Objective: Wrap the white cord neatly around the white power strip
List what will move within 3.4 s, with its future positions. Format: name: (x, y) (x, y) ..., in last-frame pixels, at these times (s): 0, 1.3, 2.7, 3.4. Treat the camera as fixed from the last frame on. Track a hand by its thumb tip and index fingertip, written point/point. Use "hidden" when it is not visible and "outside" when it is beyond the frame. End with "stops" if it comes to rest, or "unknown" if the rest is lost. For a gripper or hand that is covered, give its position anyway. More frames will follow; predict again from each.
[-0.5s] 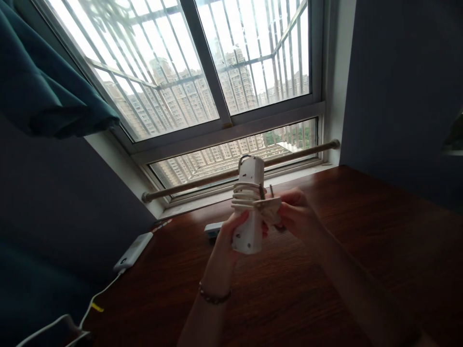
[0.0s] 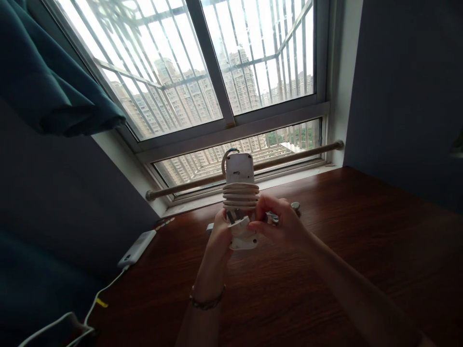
white power strip with wrapped cord: (241, 200) (232, 193) (266, 194) (428, 210)
right hand: (248, 226)/(262, 222) (244, 225)/(247, 191) (283, 211)/(282, 215) outside

